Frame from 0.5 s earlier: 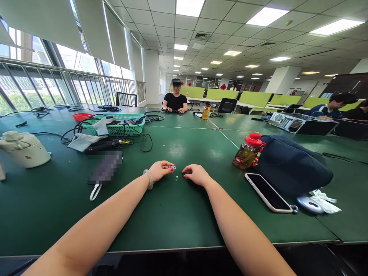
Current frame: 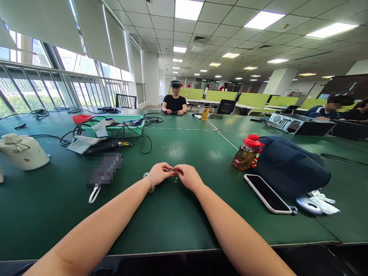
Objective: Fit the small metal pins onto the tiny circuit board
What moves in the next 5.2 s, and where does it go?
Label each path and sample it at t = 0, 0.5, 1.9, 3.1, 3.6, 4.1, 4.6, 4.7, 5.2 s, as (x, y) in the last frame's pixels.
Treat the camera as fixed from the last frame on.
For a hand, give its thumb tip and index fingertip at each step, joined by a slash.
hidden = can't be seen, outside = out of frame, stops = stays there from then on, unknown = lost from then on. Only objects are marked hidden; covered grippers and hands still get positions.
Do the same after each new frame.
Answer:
right hand: (176, 171)/(172, 171) (176, 168)/(172, 167) (182, 174)/(181, 176) (183, 176)/(180, 178) (180, 177)/(177, 176) (181, 177)/(183, 176) (181, 170)/(180, 171) (179, 171)/(178, 172) (177, 172)/(175, 174)

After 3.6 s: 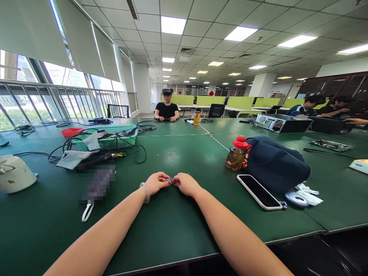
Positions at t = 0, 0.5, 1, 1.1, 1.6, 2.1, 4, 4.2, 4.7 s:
tiny circuit board: (169, 180) (168, 180) (168, 180) (168, 180) (167, 180) (166, 179) hidden hidden (142, 171)
right hand: (176, 184)/(173, 184) (177, 184)/(179, 183) (177, 177)/(176, 179) (174, 178)/(173, 180) (173, 180)/(171, 182) (175, 172)/(173, 168) (198, 163)/(199, 160) (198, 163)/(199, 159) (196, 162)/(196, 157)

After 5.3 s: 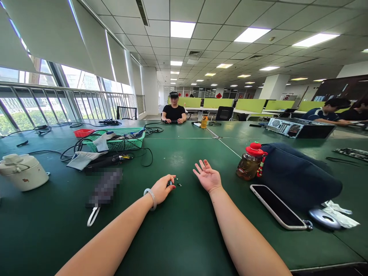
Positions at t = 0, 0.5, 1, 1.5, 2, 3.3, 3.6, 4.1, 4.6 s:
left hand: (174, 186)/(174, 185) (174, 186)/(173, 186) (174, 186)/(173, 186) (176, 185)/(174, 185) (175, 180)/(172, 183) (173, 178)/(170, 181) stops
right hand: (205, 172)/(206, 161) (206, 171)/(205, 158) (207, 174)/(207, 165) (196, 174)/(195, 162) (184, 186)/(180, 175) (205, 173)/(206, 165) (223, 160)/(218, 163) (243, 164)/(229, 171) (246, 164)/(231, 172)

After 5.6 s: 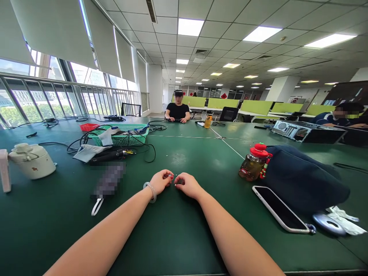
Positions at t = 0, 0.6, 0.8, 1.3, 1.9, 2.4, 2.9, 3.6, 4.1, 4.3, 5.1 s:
left hand: (175, 177)/(173, 176) (177, 179)/(176, 179) (175, 177)/(174, 176) (176, 181)/(179, 175) (177, 184)/(181, 175) (169, 180)/(174, 176) (166, 180)/(169, 177) (169, 179)/(170, 175) (167, 178)/(172, 174) (169, 178)/(172, 175) (167, 180)/(168, 176)
right hand: (177, 185)/(176, 183) (179, 187)/(178, 188) (179, 183)/(178, 184) (176, 180)/(178, 178) (175, 181)/(176, 180) (177, 185)/(176, 177) (171, 191)/(169, 186) (185, 183)/(178, 183) (178, 188)/(177, 186) stops

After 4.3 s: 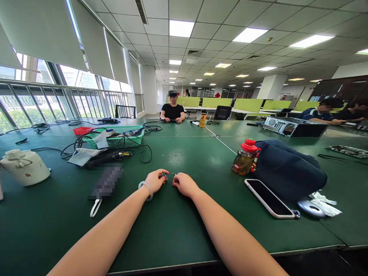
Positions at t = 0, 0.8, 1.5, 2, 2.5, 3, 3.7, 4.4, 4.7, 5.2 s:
tiny circuit board: (163, 175) (163, 176) (169, 178) (165, 177) (170, 179) (170, 181) (170, 180) (166, 175) stops
left hand: (165, 177)/(169, 174) (164, 179)/(165, 175) (172, 185)/(170, 180) (167, 180)/(165, 176) (171, 183)/(170, 178) (173, 185)/(171, 180) (173, 184)/(171, 180) (170, 178)/(167, 174) stops
right hand: (174, 185)/(174, 185) (173, 184)/(173, 185) (170, 178)/(169, 180) (176, 183)/(180, 183) (178, 181)/(178, 182) (173, 178)/(172, 180) (173, 178)/(171, 179) (171, 184)/(171, 184) (173, 183)/(172, 183) (172, 176)/(169, 175)

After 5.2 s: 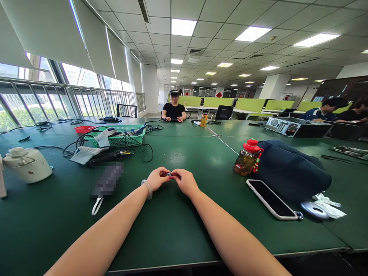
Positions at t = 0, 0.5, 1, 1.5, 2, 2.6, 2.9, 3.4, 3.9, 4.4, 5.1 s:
left hand: (174, 178)/(170, 174) (174, 174)/(171, 173) (170, 171)/(169, 172) (174, 174)/(171, 174) (174, 174)/(171, 175) (176, 181)/(171, 177) (176, 182)/(171, 178) (176, 182)/(172, 178) (175, 179)/(173, 176) (165, 175)/(167, 172) (142, 170)/(143, 170)
right hand: (173, 176)/(170, 174) (173, 174)/(170, 173) (180, 175)/(178, 168) (178, 177)/(177, 179) (180, 179)/(178, 182) (180, 178)/(179, 180) (176, 176)/(175, 178) (175, 177)/(174, 179) (172, 178)/(173, 177) (169, 181)/(170, 178) (175, 176)/(175, 176)

